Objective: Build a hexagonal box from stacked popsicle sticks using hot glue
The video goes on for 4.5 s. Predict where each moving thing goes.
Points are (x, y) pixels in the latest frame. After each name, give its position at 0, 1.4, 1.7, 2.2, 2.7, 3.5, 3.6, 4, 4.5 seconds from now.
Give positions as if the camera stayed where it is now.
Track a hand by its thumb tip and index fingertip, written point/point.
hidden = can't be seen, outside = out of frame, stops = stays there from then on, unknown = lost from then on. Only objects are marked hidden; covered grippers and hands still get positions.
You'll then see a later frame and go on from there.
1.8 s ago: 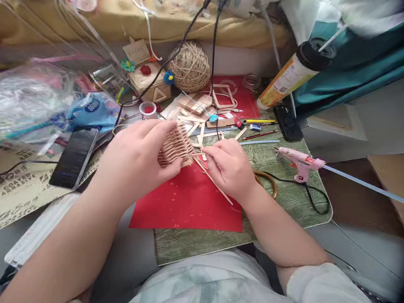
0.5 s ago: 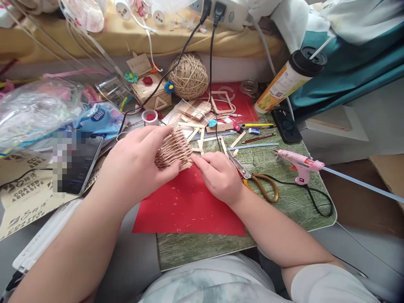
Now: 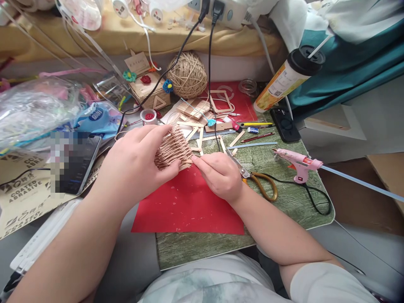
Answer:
twine-woven popsicle stick box: (172, 150) (172, 150) (168, 149) (169, 147) (168, 148) (165, 147) stops
short thin wooden stick: hidden (194, 167) (186, 173) (194, 167) (194, 176) (194, 155) (192, 156) (187, 155) (187, 158)
left hand: (174, 159)/(177, 128) (176, 161)/(175, 132) (173, 159)/(171, 128) (174, 159)/(170, 129) (172, 158)/(167, 127) (172, 158)/(168, 127) stops
right hand: (202, 170)/(188, 159) (190, 167)/(189, 167) (191, 169)/(181, 166) (193, 169)/(192, 160) (189, 160)/(192, 165) (200, 156)/(194, 159) (198, 157)/(189, 159) (197, 159)/(182, 151) (200, 163)/(183, 158)

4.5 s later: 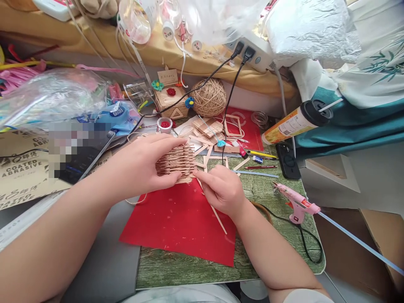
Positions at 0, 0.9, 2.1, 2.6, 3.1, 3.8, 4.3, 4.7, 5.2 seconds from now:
right hand: (205, 182)/(192, 174) (204, 182)/(190, 175) (205, 183)/(199, 175) (204, 185)/(196, 174) (206, 185)/(199, 172) (215, 180)/(206, 179) (204, 181)/(196, 177) (204, 178)/(193, 172) (205, 178)/(194, 171)

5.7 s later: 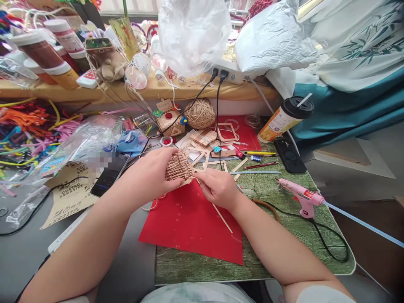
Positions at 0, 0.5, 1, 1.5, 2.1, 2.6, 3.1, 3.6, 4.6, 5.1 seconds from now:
twine-woven popsicle stick box: (178, 167) (181, 166) (183, 165) (183, 162) (184, 159) (184, 158) (185, 159) (183, 159) (174, 167) (171, 172)
short thin wooden stick: hidden hidden hidden (188, 185) (185, 189) (184, 188) (183, 185) (182, 186) (182, 196) (185, 186)
left hand: (182, 179)/(179, 154) (182, 177)/(182, 154) (179, 172)/(176, 170) unknown
right hand: (202, 181)/(194, 177) (201, 180)/(194, 177) (202, 180)/(193, 176) (198, 184)/(190, 176) (192, 185)/(183, 173) (192, 185)/(183, 175) (189, 181)/(184, 179) (189, 181)/(183, 179) (190, 189)/(185, 189) (192, 188)/(190, 187)

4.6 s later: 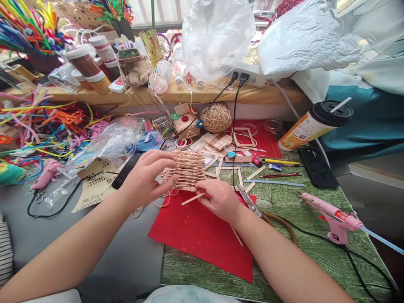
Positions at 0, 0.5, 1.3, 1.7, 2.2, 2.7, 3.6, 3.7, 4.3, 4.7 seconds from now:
twine-woven popsicle stick box: (187, 169) (183, 174) (185, 178) stops
short thin wooden stick: (193, 199) (197, 189) (202, 193) (199, 192) (206, 190) stops
left hand: (176, 178)/(177, 167) (186, 193)/(187, 156) (191, 195)/(188, 163) stops
right hand: (201, 192)/(197, 192) (204, 192)/(201, 190) (218, 203)/(203, 193) (213, 203)/(198, 192) (216, 197)/(207, 193) (221, 195)/(212, 190) (223, 195)/(210, 189) (224, 195)/(211, 189) (223, 196)/(210, 189) (221, 197)/(208, 190)

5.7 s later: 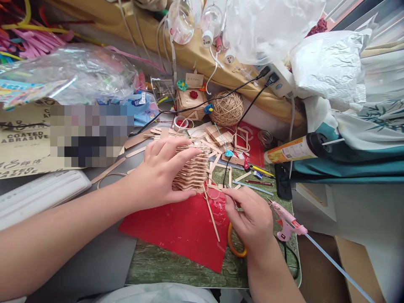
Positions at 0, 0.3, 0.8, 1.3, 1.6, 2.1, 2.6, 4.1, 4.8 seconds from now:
twine-woven popsicle stick box: (189, 171) (190, 170) (189, 168) (193, 166) (195, 163) (196, 164) (196, 162) (194, 158) (192, 156)
short thin wooden stick: (216, 188) (211, 185) (208, 181) (211, 181) (213, 186) (209, 184) (206, 180) (199, 184) (199, 184)
left hand: (193, 189)/(200, 152) (193, 191)/(201, 152) (183, 183)/(201, 151) (189, 181)/(202, 153) (189, 179)/(201, 150) (191, 178)/(201, 150) (191, 175)/(200, 148) (189, 183)/(189, 186) (186, 183)/(187, 186)
right hand: (228, 199)/(221, 192) (219, 193)/(211, 187) (216, 186)/(207, 184) (222, 185)/(216, 182) (224, 191)/(221, 188) (217, 193)/(214, 186) (212, 187)/(204, 178) (205, 190)/(199, 184) (207, 193)/(200, 183)

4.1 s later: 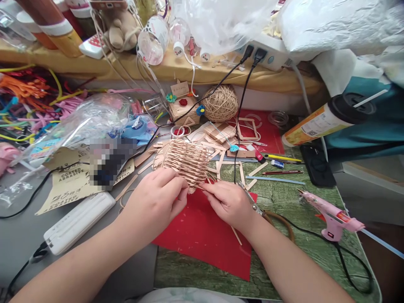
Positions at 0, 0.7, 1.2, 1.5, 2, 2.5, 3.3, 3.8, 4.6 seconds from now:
left hand: (184, 189)/(186, 192) (181, 189)/(183, 192) (182, 191)/(184, 194) (181, 189)/(182, 190) (182, 188)/(179, 191) (183, 186)/(183, 189) (179, 182)/(178, 187) (182, 185)/(182, 192) (179, 184)/(180, 187)

